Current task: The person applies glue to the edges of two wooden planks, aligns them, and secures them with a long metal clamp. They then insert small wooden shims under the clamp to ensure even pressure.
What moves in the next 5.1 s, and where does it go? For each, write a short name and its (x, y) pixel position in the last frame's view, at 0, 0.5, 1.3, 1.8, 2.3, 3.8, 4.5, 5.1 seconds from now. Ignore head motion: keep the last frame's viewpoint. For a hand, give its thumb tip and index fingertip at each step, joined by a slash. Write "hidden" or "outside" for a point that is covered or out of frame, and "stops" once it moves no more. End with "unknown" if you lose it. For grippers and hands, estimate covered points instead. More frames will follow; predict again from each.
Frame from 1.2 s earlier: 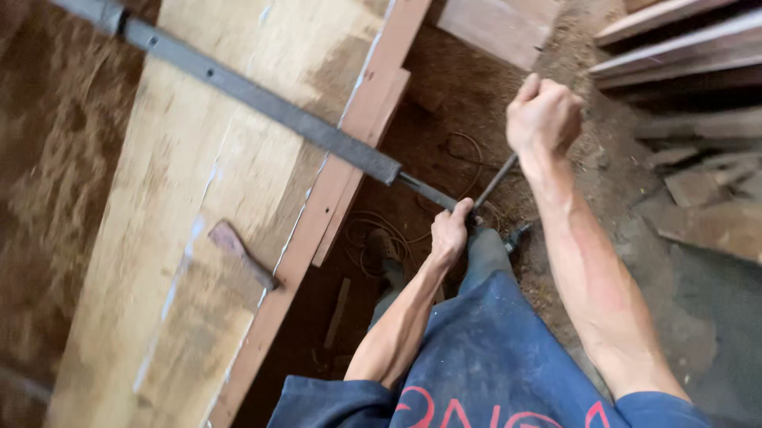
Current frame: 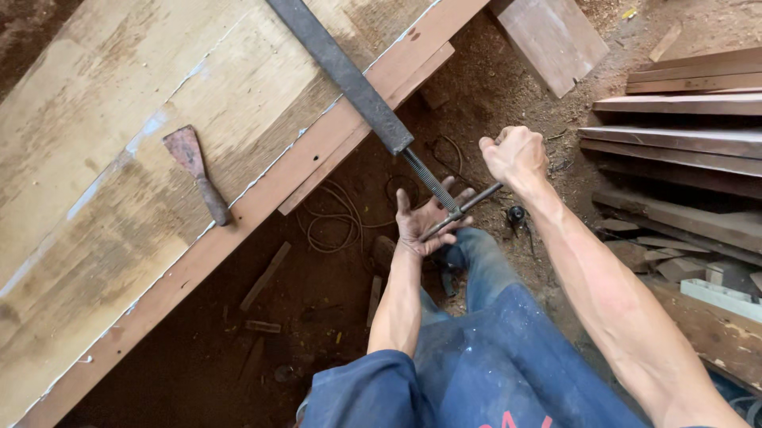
metal clamp screw with T-bar handle: (458, 213) (455, 204) (439, 194) (437, 204) (418, 186) (479, 182) (470, 190) (418, 208)
left hand: (398, 193)/(451, 183) (424, 194)/(437, 171) (437, 157)/(420, 182) (443, 176)/(443, 177) (461, 185)/(460, 178) (456, 182)/(449, 199) (396, 174)/(457, 162) (430, 190)/(426, 201)
right hand: (484, 139)/(498, 149) (450, 144)/(466, 157) (468, 220)/(458, 201) (444, 241)/(442, 229) (426, 195)/(431, 189) (542, 85)/(544, 99) (515, 107)/(522, 118) (429, 167)/(428, 177)

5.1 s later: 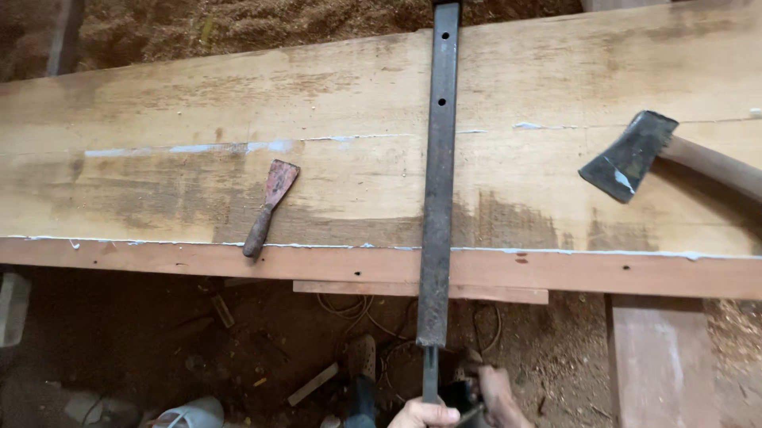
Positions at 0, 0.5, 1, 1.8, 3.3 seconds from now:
metal clamp screw with T-bar handle: (433, 395) (432, 369) (429, 403) (400, 402) outside
left hand: (456, 400)/(444, 406) (453, 384)/(455, 392) (458, 376)/(455, 409) outside/(434, 427) outside
right hand: (474, 362)/(466, 369) (449, 354)/(447, 350) outside/(419, 425) outside outside

